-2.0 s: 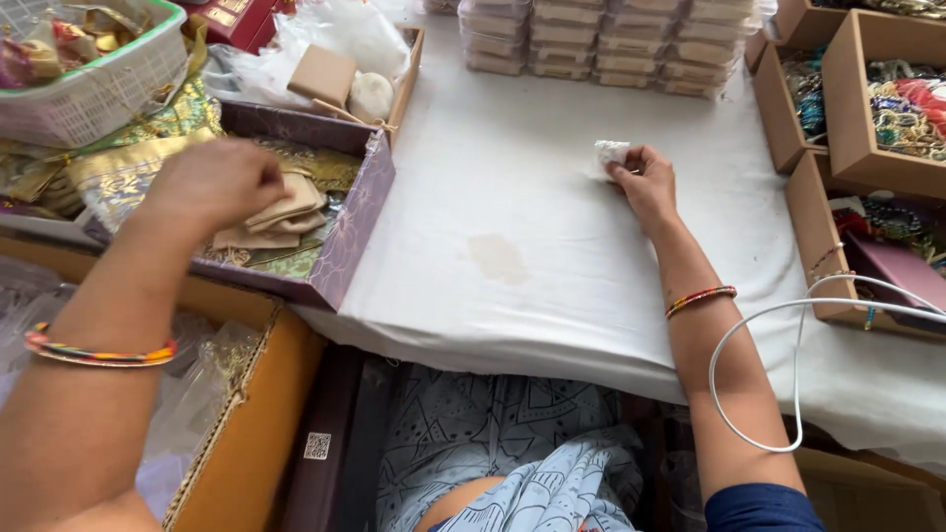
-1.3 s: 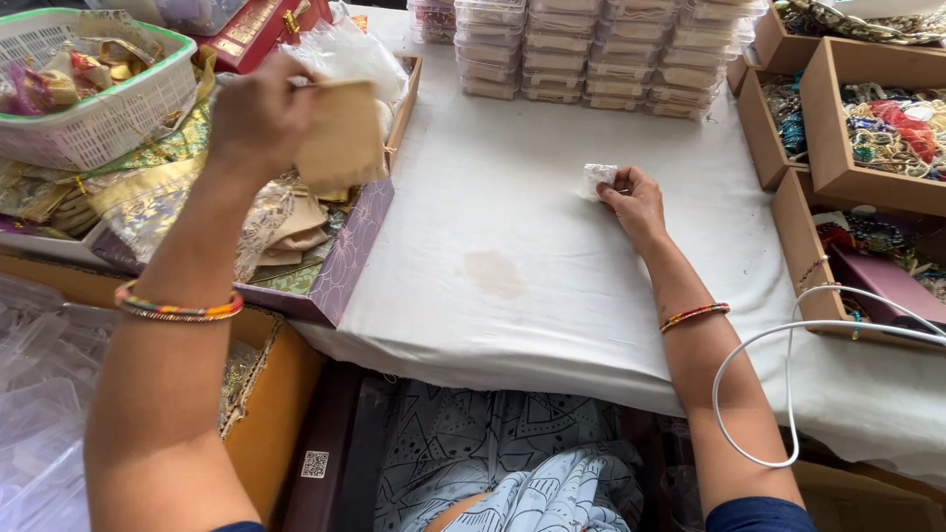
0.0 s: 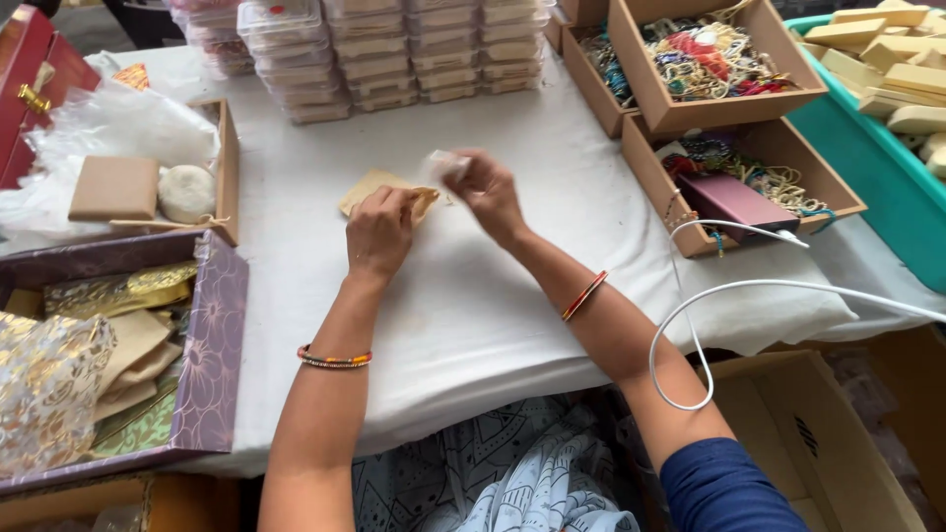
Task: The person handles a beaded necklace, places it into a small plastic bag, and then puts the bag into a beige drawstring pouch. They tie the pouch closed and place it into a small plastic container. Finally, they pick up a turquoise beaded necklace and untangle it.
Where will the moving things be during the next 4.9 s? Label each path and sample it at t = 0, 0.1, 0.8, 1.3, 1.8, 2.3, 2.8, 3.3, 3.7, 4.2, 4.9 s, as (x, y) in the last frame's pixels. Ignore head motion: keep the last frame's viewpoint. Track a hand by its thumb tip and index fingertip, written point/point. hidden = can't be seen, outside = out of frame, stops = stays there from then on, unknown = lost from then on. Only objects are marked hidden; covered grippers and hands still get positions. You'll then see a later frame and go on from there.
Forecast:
small clear plastic bag with necklace: (443, 166) (421, 203) (431, 219) hidden hidden hidden hidden hidden hidden hidden hidden
beige drawstring pouch: (384, 195) (381, 191) (390, 197) (386, 194) (386, 193) (390, 195) (399, 181) (412, 184) (412, 188) (408, 189) (439, 184)
left hand: (409, 201)/(412, 197) (412, 210)/(402, 205) (422, 218)/(427, 190) (421, 221)/(427, 195) (412, 221)/(426, 194) (412, 217)/(424, 189) (416, 207)/(412, 206) (416, 214)/(413, 210) (415, 232)/(410, 208) (409, 216)/(411, 209) (422, 193)/(376, 160)
right hand: (450, 179)/(454, 160) (425, 206)/(427, 194) (436, 217)/(435, 206) (436, 215)/(432, 210) (427, 223)/(428, 219) (431, 229)/(424, 213) (428, 225)/(432, 213) (427, 229)/(433, 219) (448, 218)/(448, 220) (419, 232)/(438, 225) (456, 172)/(454, 168)

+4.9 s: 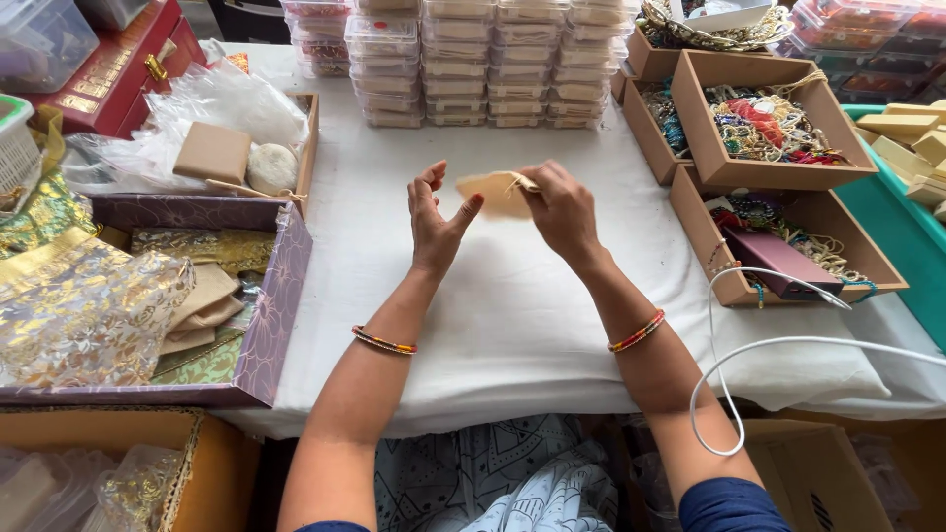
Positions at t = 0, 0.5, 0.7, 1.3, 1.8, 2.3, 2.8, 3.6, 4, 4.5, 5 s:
beige drawstring pouch: (498, 194) (502, 233) (495, 232) (485, 202) (497, 212) (518, 196) (486, 216) (485, 213) (527, 183) (490, 193) (490, 237)
left hand: (482, 198)/(442, 163) (488, 207)/(480, 201) (492, 216)/(490, 212) (469, 192)/(472, 192) (475, 201)/(472, 196) (481, 202)/(470, 187) (484, 206)/(470, 187) (477, 203)/(472, 199) (462, 189)/(460, 180) (468, 197)/(460, 183) (468, 225)/(459, 211)
right hand: (516, 185)/(515, 181) (502, 209)/(508, 199) (495, 202)/(508, 179) (488, 209)/(487, 198) (499, 204)/(494, 200) (517, 189)/(522, 182) (493, 215)/(504, 213) (497, 217)/(512, 211) (534, 200)/(536, 195) (513, 198)/(509, 182) (507, 211)/(511, 198)

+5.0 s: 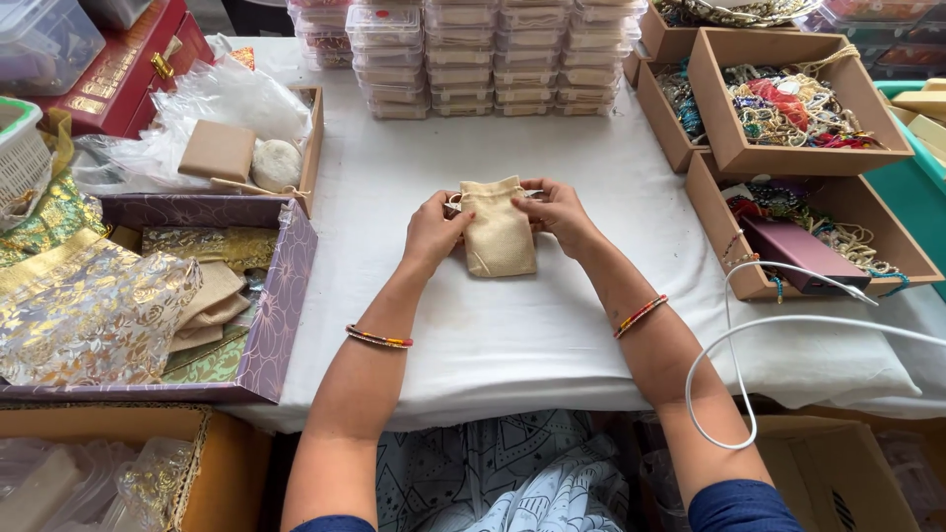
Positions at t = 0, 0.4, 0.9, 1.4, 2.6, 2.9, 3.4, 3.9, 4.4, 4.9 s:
beige drawstring pouch: (497, 228) (442, 184) (456, 192) (460, 209) (478, 210) (490, 249) (486, 243) (494, 242) (490, 240) (500, 244)
left hand: (473, 216)/(465, 202) (473, 207)/(484, 211) (429, 227)/(426, 197) (438, 261)/(438, 237) (472, 233)/(471, 221) (483, 247)/(486, 238) (479, 234)/(470, 223) (489, 232)/(475, 231) (491, 240)/(482, 229) (493, 231)/(471, 225)
right hand: (513, 201)/(518, 188) (509, 193)/(513, 166) (482, 250)/(476, 244) (509, 223)/(498, 221) (494, 240)/(490, 224) (503, 248)/(497, 243) (500, 239)/(503, 228) (491, 223)/(497, 226) (497, 226)/(499, 225) (500, 212)/(502, 203)

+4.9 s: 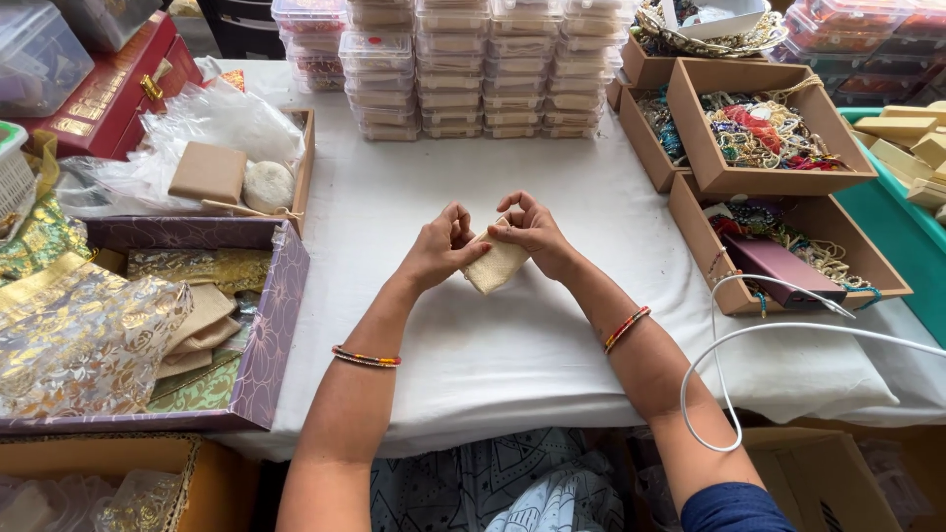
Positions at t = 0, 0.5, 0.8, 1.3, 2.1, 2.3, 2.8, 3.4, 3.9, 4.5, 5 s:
beige drawstring pouch: (494, 259) (481, 226) (485, 225) (488, 234) (496, 231) (496, 234) (478, 241) (473, 226) (479, 240) (483, 249) (496, 243)
left hand: (487, 245)/(466, 239) (448, 230)/(471, 214) (476, 237)/(465, 227) (481, 245)/(483, 223) (484, 247)/(479, 229) (480, 249)/(495, 217) (453, 236)/(464, 224) (467, 231)/(450, 219) (465, 232)/(475, 230) (470, 231)/(494, 218) (487, 247)/(492, 211)
right hand: (494, 227)/(496, 218) (479, 245)/(481, 217) (485, 227)/(496, 194) (491, 220)/(496, 216) (515, 202)/(511, 194) (516, 199)/(505, 199) (494, 241)/(492, 233) (500, 221)/(493, 208) (490, 231)/(484, 226) (496, 215)/(497, 206) (504, 203)/(499, 201)

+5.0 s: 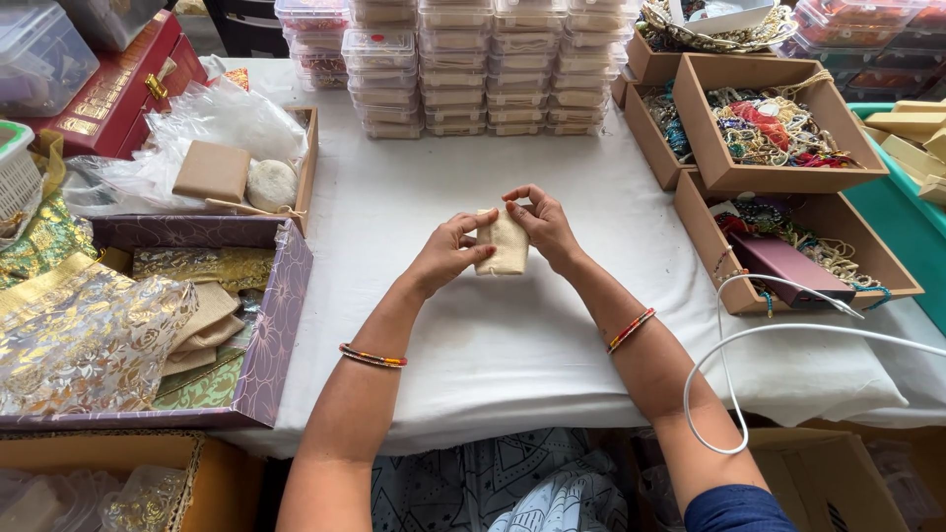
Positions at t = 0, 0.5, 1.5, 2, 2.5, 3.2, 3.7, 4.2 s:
beige drawstring pouch: (503, 241) (498, 236) (519, 192) (509, 202) (507, 204) (558, 168) (484, 218) (481, 231)
left hand: (493, 245)/(499, 208) (478, 248)/(489, 231) (302, 210)/(278, 184) unknown
right hand: (510, 201)/(505, 198) (466, 270)/(470, 221) (535, 206)/(533, 191) (534, 206)/(522, 195) (532, 208)/(520, 198) (568, 182)/(568, 171) (512, 224)/(505, 205) (503, 233)/(494, 214)

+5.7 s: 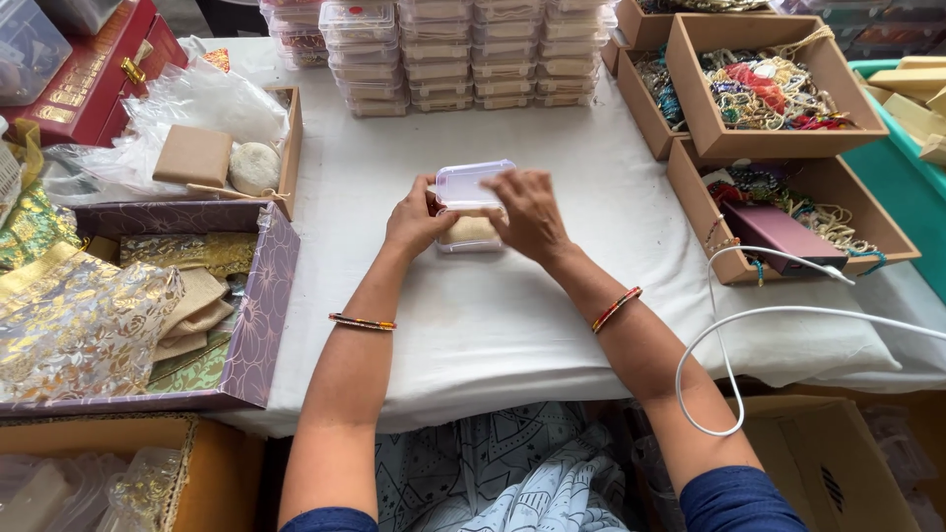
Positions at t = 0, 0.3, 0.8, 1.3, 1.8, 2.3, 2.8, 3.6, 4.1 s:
beige drawstring pouch: (470, 229) (476, 233) (485, 212) (477, 214) (472, 207) (473, 215) (467, 182) hidden hidden
small clear plastic container: (471, 216) (476, 232) (483, 209) (476, 211) (472, 204) (471, 211) (467, 179) outside outside
left hand: (457, 215)/(438, 187) (466, 248)/(456, 206) (479, 225)/(469, 189) (477, 238)/(458, 181) (462, 207)/(456, 190) (458, 197)/(455, 177) (448, 186)/(444, 155) (327, 13)/outside (390, 88)/(382, 57)
right hand: (482, 211)/(485, 185) (489, 212)/(497, 197) (491, 228)/(488, 174) (498, 209)/(490, 191) (496, 222)/(485, 190) (497, 202)/(486, 182) (492, 188)/(482, 160) (477, 204)/(478, 184) (485, 176)/(484, 160)

